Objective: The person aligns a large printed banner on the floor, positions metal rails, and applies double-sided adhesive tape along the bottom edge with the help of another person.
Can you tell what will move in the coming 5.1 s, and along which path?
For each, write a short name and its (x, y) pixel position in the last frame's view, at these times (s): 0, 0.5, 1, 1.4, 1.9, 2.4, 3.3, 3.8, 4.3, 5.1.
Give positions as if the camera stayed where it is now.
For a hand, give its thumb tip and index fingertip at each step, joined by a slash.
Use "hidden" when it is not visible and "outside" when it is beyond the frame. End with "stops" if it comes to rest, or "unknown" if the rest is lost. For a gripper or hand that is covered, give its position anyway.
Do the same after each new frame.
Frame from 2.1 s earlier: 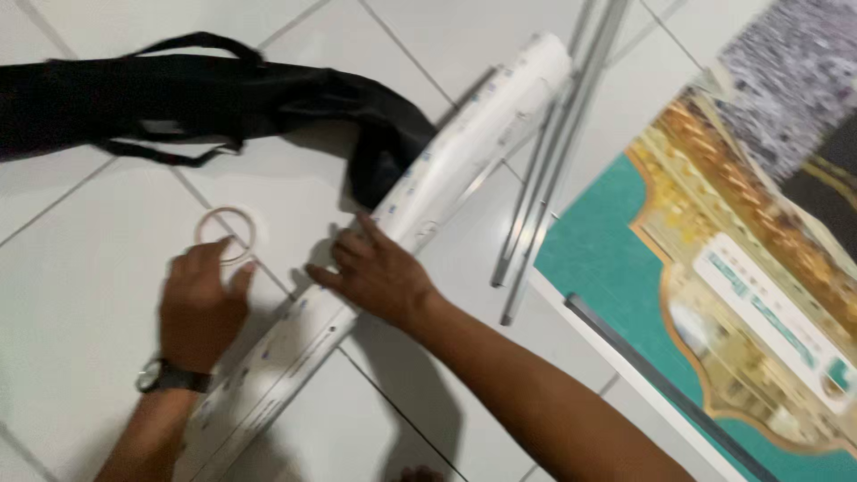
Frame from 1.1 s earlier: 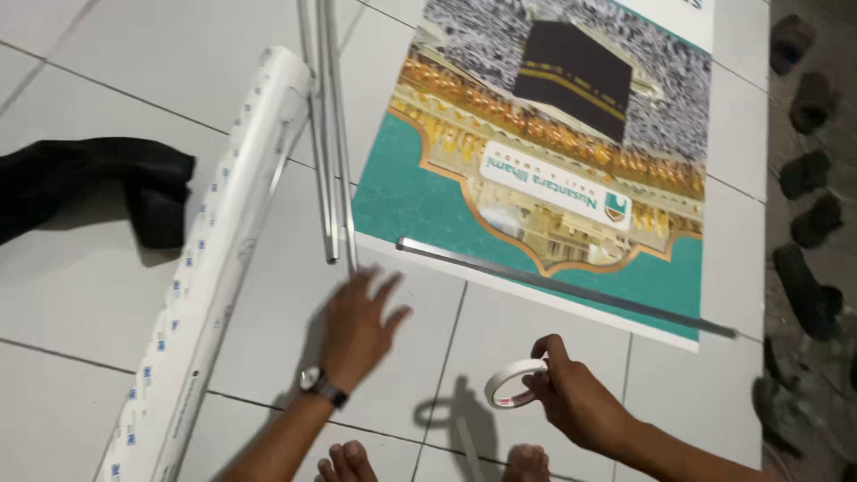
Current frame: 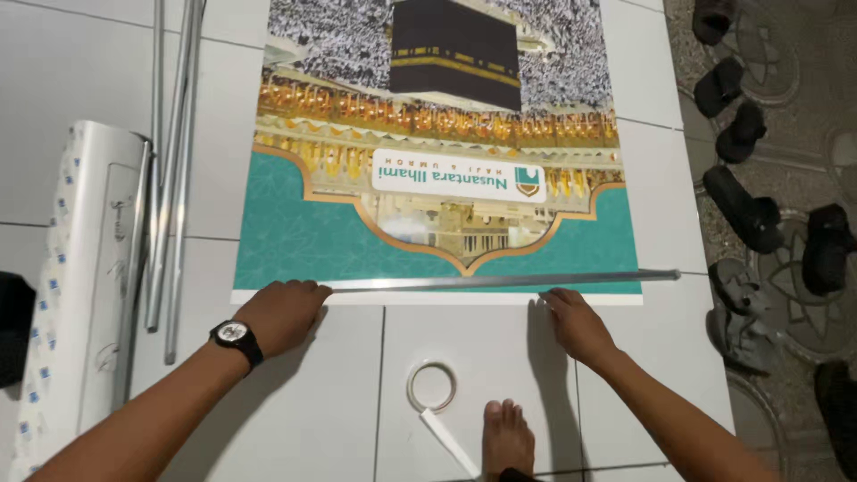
flat aluminium banner rail: (482, 281) (538, 292) (657, 252) (522, 137) (451, 134) (412, 137) (433, 123) (425, 71) (341, 194) (419, 412)
left hand: (312, 323)/(320, 309) (419, 296)/(425, 277) (536, 275)/(525, 267) (505, 166)/(501, 173) outside (382, 33)/(413, 47) (409, 20)/(427, 29) (402, 31)/(411, 34) (509, 317)/(491, 291) (414, 431)/(402, 421)
right hand: (558, 320)/(546, 306) (565, 304)/(551, 294) (619, 267)/(605, 265) (554, 211)/(573, 188) (479, 337)/(464, 331) (475, 340)/(451, 337) (493, 329)/(471, 319) unknown

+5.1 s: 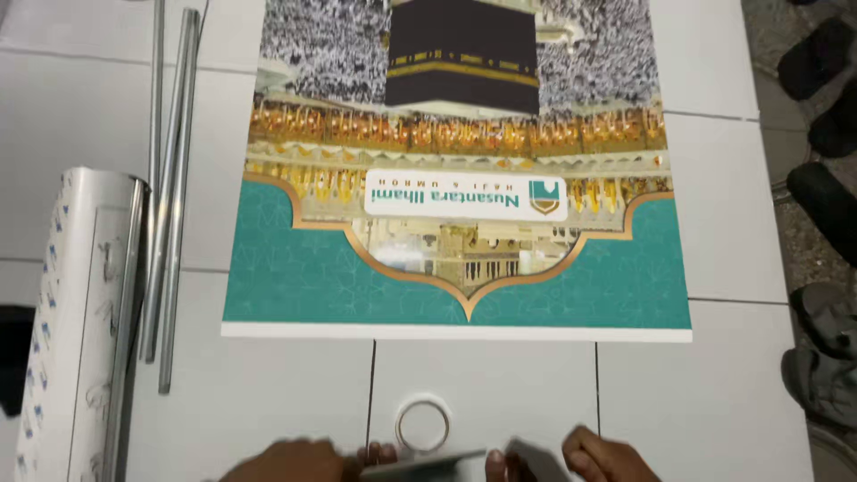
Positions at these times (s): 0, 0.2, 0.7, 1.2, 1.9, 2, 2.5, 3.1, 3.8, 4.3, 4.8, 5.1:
large printed banner: (459, 134) (459, 134) (459, 134) (459, 134) (459, 134) (459, 134) (459, 134) (459, 134) (459, 134) (459, 134) (459, 134) (503, 153)
flat aluminium banner rail: (382, 470) (186, 472) (423, 423) (411, 444) (164, 400) (159, 405) (346, 358) (443, 383) (419, 376) stops
thin dark insert strip: (471, 454) (500, 419) (522, 392) (677, 407) (707, 476) (705, 406) (599, 338) (477, 382) (481, 371) (505, 382) stops
left hand: outside/(365, 476) (403, 466)/(376, 466) (413, 451)/(387, 456) outside/(387, 477) (348, 438)/(311, 441) (358, 412)/(318, 416) (545, 367)/(528, 365) (601, 404)/(613, 400) (580, 400)/(579, 402) (502, 350)/(506, 321) stops

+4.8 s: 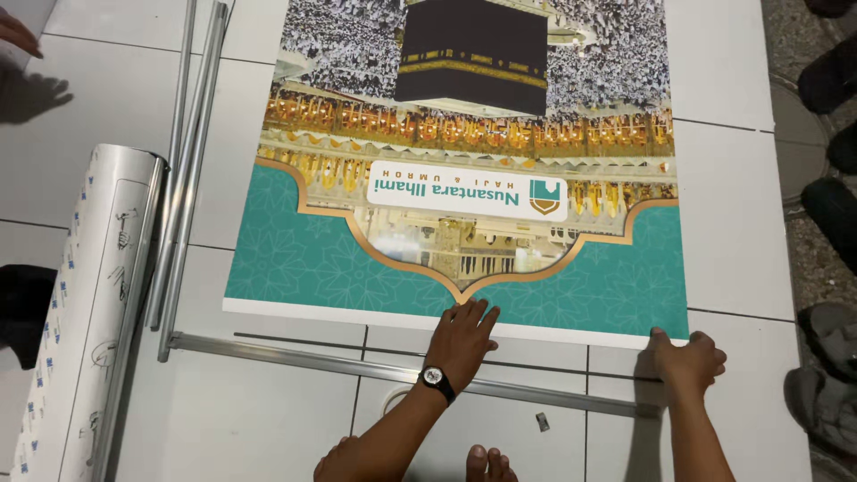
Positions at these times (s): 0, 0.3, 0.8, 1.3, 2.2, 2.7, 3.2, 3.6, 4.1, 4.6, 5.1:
large printed banner: (469, 134) (461, 138) (464, 142) (465, 145) (384, 95) (461, 97) (424, 69) (377, 88) (384, 114) (463, 118) (448, 106)
left hand: (494, 350)/(496, 317) (496, 352)/(497, 316) (487, 343)/(494, 321) (481, 340)/(492, 323) (513, 319)/(522, 270) (629, 286)/(580, 292) (588, 267)/(561, 317) (441, 219)/(522, 161) (331, 306)/(345, 284) (378, 306)/(393, 298) (390, 324)/(399, 330)
right hand: (656, 336)/(697, 345) (680, 331)/(694, 330) (730, 306)/(765, 315) (735, 305)/(767, 325) (543, 91)/(554, 75) (313, 231)/(283, 209) (406, 295)/(396, 213) (688, 185)/(658, 194) (682, 124)/(681, 103) (702, 227)/(722, 200) (666, 261)/(683, 253)

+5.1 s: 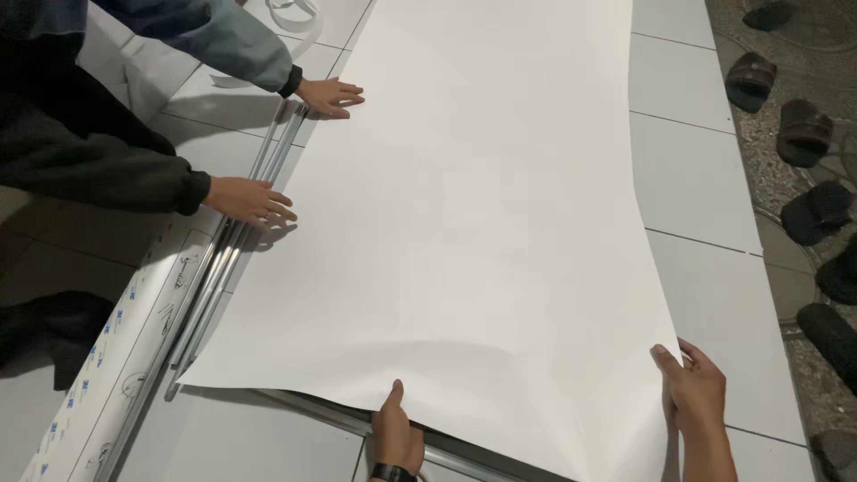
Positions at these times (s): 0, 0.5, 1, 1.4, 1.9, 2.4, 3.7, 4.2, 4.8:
large printed banner: (469, 201) (462, 202) (466, 201) (466, 226) (455, 242) (392, 253) stops
thin dark insert strip: (499, 446) (499, 446) (499, 446) (499, 446) (499, 446) (512, 436) (387, 388) (394, 388) (391, 369)
left hand: (396, 387)/(403, 395) (383, 391)/(383, 390) (375, 391)/(378, 415) (387, 380)/(380, 405) (358, 381)/(353, 402) (263, 426)/(239, 420) (262, 385)/(281, 375) (245, 383)/(267, 368) (244, 394)/(265, 380)
right hand: (658, 355)/(674, 350) (639, 374)/(653, 374) (658, 338)/(668, 308) (653, 349)/(670, 338) (634, 355)/(654, 347) (521, 471)/(519, 462) outside outside (564, 475)/(555, 460)

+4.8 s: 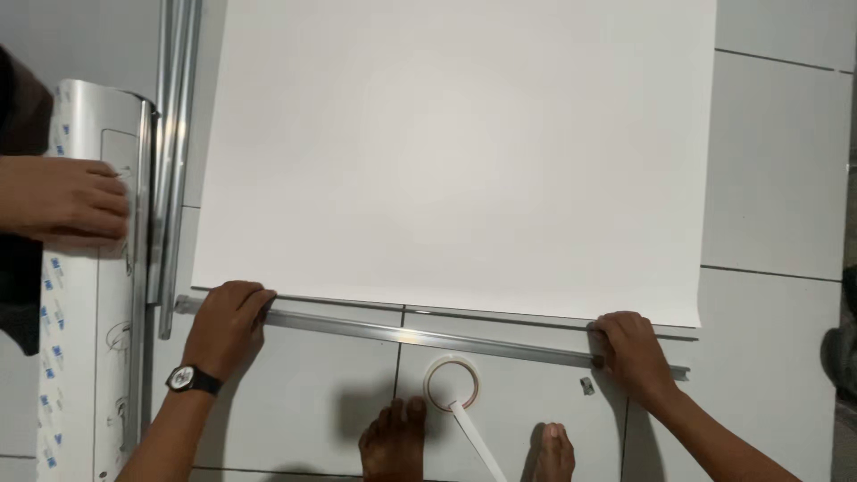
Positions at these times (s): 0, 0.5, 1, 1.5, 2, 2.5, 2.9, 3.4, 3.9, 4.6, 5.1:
roll of white double-sided tape: (451, 384) (451, 384) (449, 386) (455, 353) (460, 355) (451, 357) (453, 363) (450, 369) (437, 338) (436, 320) (431, 321)
thin dark insert strip: (442, 312) (448, 345) stops
left hand: (252, 320)/(271, 302) (358, 359)/(363, 355) (436, 416)/(431, 423) (433, 369)/(435, 336) (436, 374)/(436, 350) (419, 371)/(423, 357) (415, 370)/(418, 365) (413, 375)/(412, 371) (396, 328)/(394, 326) (361, 312)/(355, 313) (310, 311)/(310, 312)
right hand: (605, 346)/(595, 334) (542, 434)/(539, 429) (474, 439)/(464, 411) (489, 377)/(482, 362) (490, 370)/(479, 353) (481, 366)/(467, 352) (481, 363)/(465, 352) (475, 364)/(465, 342) (449, 386)/(447, 366) (453, 357)/(448, 351) (410, 337)/(405, 330)

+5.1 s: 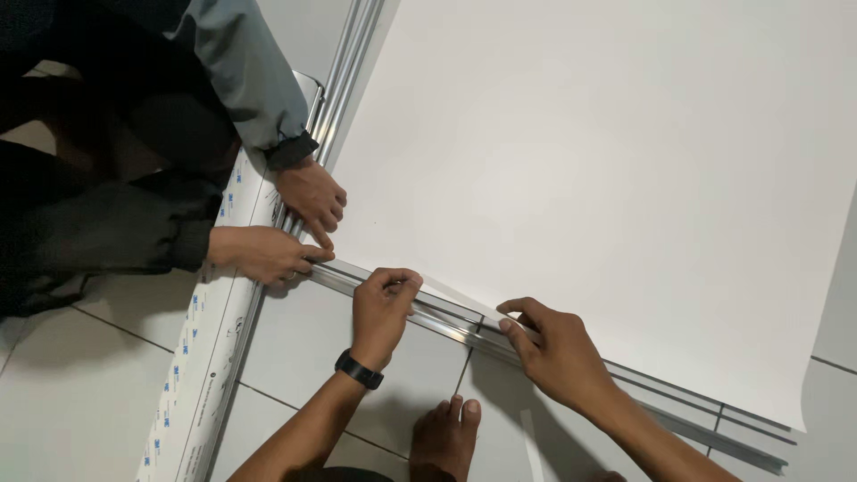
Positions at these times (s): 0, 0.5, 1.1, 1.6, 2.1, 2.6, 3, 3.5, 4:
roll of white double-sided tape: (525, 325) (516, 324) (601, 347) (620, 354) (614, 356) (625, 367) (654, 371) (607, 347) (586, 340)
left hand: (420, 286)/(419, 288) (357, 269)/(359, 268) (334, 260)/(336, 259) (317, 254)/(321, 253) (337, 262)/(343, 246) (363, 257)/(366, 249) (350, 256)/(353, 256) (308, 243)/(316, 233) (297, 245)/(306, 237)
right hand: (508, 331)/(502, 325) (508, 326)/(506, 326) (588, 352)/(585, 361) (607, 358)/(603, 370) (602, 358)/(601, 377) (614, 370)/(610, 389) (641, 374)/(636, 388) (596, 352)/(588, 358) (576, 345)/(570, 350)

